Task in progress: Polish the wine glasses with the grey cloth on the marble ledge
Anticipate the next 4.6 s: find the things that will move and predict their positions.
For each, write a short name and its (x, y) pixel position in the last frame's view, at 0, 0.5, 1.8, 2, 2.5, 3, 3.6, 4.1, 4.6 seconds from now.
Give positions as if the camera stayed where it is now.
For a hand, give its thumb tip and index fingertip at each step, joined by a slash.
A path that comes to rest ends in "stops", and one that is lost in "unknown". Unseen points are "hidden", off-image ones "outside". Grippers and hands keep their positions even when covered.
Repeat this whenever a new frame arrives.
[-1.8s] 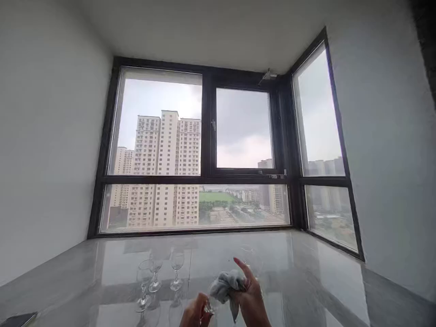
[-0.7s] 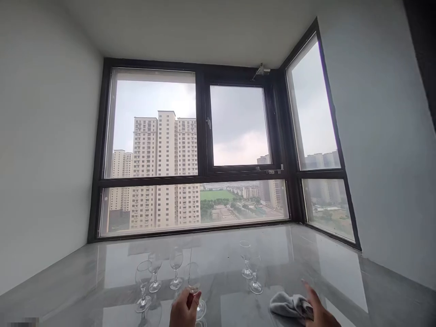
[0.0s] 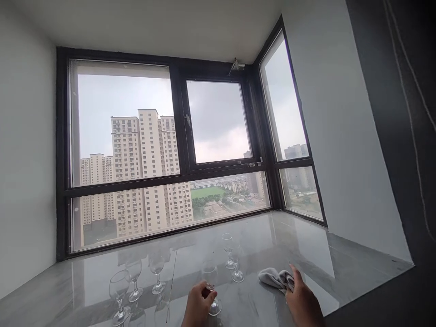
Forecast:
grey cloth: (276, 279) (276, 279) (278, 281) (279, 281) (280, 281) (279, 281) (279, 281) (241, 287) (197, 293)
clear wine glass: (211, 283) (242, 271) stops
clear wine glass: (157, 270) (157, 270) (157, 270) (157, 270) (157, 270) (158, 269) (165, 274) (190, 296) (185, 301)
left hand: (217, 290)/(212, 298) (244, 281)/(245, 280) (163, 278)/(159, 270) (151, 281)/(143, 274) (153, 282)/(144, 275) (158, 282)/(154, 274) (168, 283)/(167, 273) (178, 308)/(188, 293) (179, 314)/(186, 306)

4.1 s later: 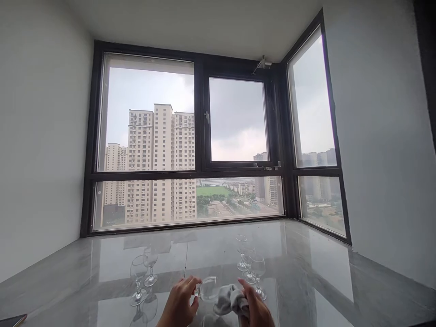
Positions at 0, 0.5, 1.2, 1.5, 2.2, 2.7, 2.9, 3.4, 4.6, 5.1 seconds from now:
grey cloth: (255, 290) (211, 288) (201, 293) (204, 289) (206, 290) (236, 289) (276, 297) (299, 303) stops
clear wine glass: (206, 290) (201, 294) (194, 295) (193, 293) (192, 288) (193, 286) (192, 283) (193, 288) (260, 305) (263, 298)
left hand: (191, 299)/(201, 286) (192, 305)/(199, 298) (202, 306)/(195, 305) unknown

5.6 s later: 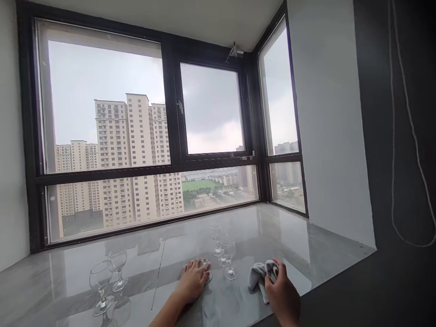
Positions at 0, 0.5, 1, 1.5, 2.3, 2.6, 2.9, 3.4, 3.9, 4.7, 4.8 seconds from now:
grey cloth: (262, 275) (263, 275) (263, 277) (264, 278) (259, 281) (194, 290) (184, 263) (178, 281) (188, 269) (181, 275) (180, 276)
clear wine glass: (204, 257) (203, 243) stops
clear wine glass: (102, 284) (102, 284) (102, 284) (99, 280) (168, 270) (172, 275) (172, 278) stops
left hand: (207, 272)/(210, 264) (205, 253)/(198, 246) (133, 270)/(120, 261) (117, 279)/(86, 284) (162, 279)/(166, 267) (161, 285)/(165, 278) (161, 291)/(163, 291) (162, 288)/(165, 288) (163, 287)/(167, 287) (162, 287)/(166, 290) (162, 285)/(165, 290)
right hand: (271, 273)/(272, 261) (272, 273)/(273, 261) (272, 272)/(273, 261) (270, 270)/(273, 263) (263, 278)/(265, 268) (199, 293)/(201, 272) (188, 266)/(187, 250) (180, 284)/(184, 261) (193, 275)/(195, 255) unknown

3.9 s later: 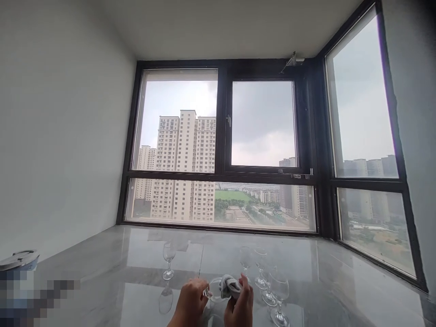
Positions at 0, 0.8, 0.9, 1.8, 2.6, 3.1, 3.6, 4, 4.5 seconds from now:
grey cloth: (230, 287) (223, 290) (222, 290) (236, 287) (248, 325) (322, 323) (322, 320) (313, 319) (313, 321)
clear wine glass: (215, 291) (213, 293) (212, 291) (208, 275) (200, 274) (208, 280) (251, 275) stops
left hand: (203, 293)/(207, 295) (202, 293)/(205, 298) (203, 291)/(205, 298) (204, 282)/(204, 291) (203, 283)/(201, 296) (208, 296)/(205, 303) (253, 292)/(250, 296) (243, 288)/(239, 283) (165, 259)/(154, 256)

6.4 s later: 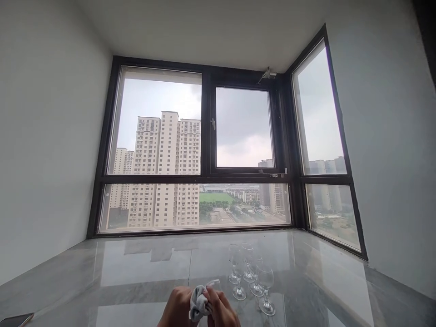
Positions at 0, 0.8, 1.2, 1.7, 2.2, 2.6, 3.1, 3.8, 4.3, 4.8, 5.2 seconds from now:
grey cloth: (200, 302) (230, 288) (224, 295) (226, 288) (219, 313) (310, 311) (301, 308) (304, 309) (303, 310) (306, 309) (303, 308)
clear wine glass: (208, 292) (213, 294) (214, 298) (180, 269) (189, 279) (201, 291) (213, 296) (253, 298) (193, 284) (167, 266) (167, 267)
left hand: (195, 309)/(197, 311) (199, 293)/(206, 292) (205, 296)/(208, 295) (189, 274)/(185, 285) (201, 288)/(200, 293) (209, 303)/(203, 309) (220, 323)/(209, 320) (249, 318)/(250, 319) (187, 299)/(186, 301) (163, 282)/(154, 286) (160, 287)/(152, 302)
right hand: (213, 303)/(203, 286) (237, 294)/(234, 269) (231, 300)/(225, 266) (225, 294)/(232, 274) (226, 316)/(231, 296) (315, 312)/(319, 297) (312, 317)/(307, 297) (312, 315)/(310, 300) stops

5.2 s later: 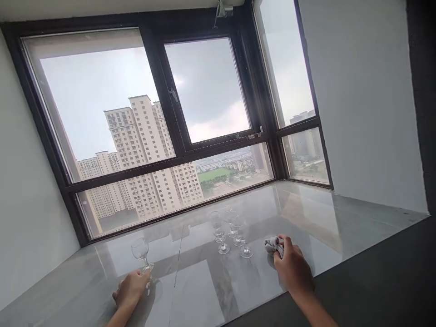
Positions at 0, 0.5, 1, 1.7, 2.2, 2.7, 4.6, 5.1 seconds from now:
clear wine glass: (217, 223) (217, 223) (217, 223) (217, 223) (217, 227) (176, 272) (121, 290) (121, 290)
clear wine glass: (221, 233) (222, 238) (160, 273) (138, 269) (135, 267) stops
left hand: (150, 270)/(144, 284) (229, 264)/(227, 248) (173, 303)/(176, 287) (158, 307)/(155, 289) (229, 246)/(225, 233) (189, 310)/(191, 289) unknown

